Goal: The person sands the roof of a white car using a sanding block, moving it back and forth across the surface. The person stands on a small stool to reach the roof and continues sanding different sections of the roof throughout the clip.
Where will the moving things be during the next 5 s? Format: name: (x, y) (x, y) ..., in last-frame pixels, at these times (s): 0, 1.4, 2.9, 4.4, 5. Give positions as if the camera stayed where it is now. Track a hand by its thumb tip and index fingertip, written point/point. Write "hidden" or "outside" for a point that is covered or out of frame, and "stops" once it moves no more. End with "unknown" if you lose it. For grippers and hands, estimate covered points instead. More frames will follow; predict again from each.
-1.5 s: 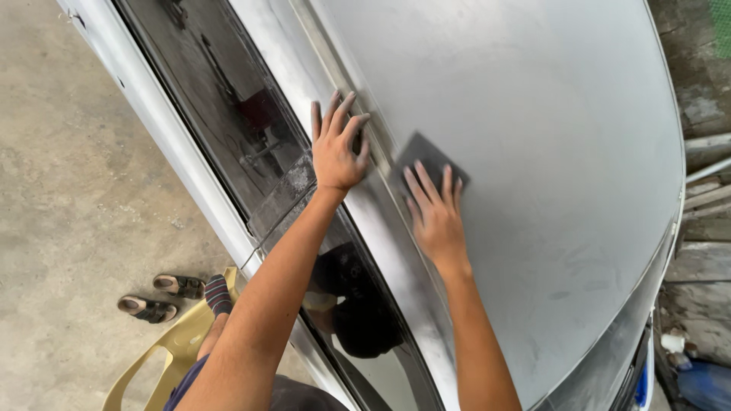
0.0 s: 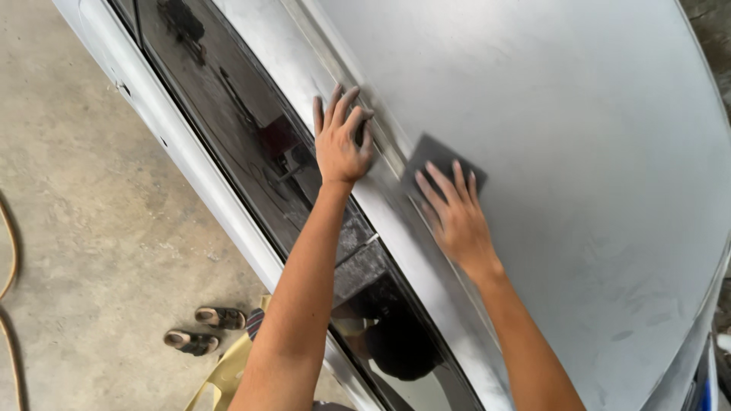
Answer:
dark gray square sanding pad: (443, 174) (429, 153) (420, 127) (406, 97) (415, 110)
left hand: (370, 122)/(370, 115) (362, 119)/(361, 108) (356, 117)/(354, 79) (358, 106)/(351, 63) unknown
right hand: (420, 195)/(414, 163) (400, 166)/(396, 134) (401, 152)/(391, 119) (387, 140)/(382, 105) unknown

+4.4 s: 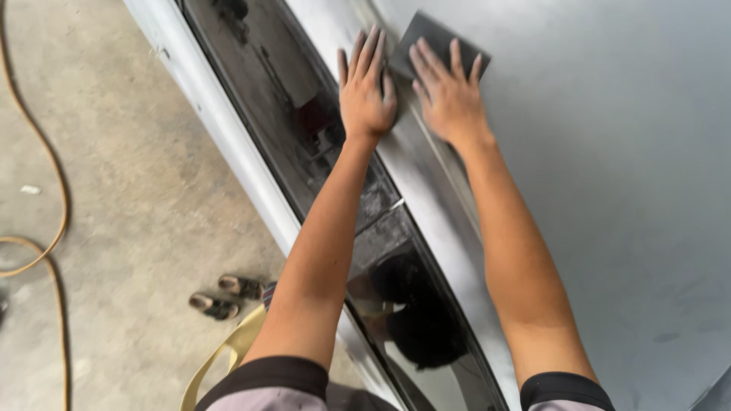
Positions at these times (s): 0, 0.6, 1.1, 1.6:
dark gray square sanding pad: (441, 55) (450, 69) (458, 81) (452, 71)

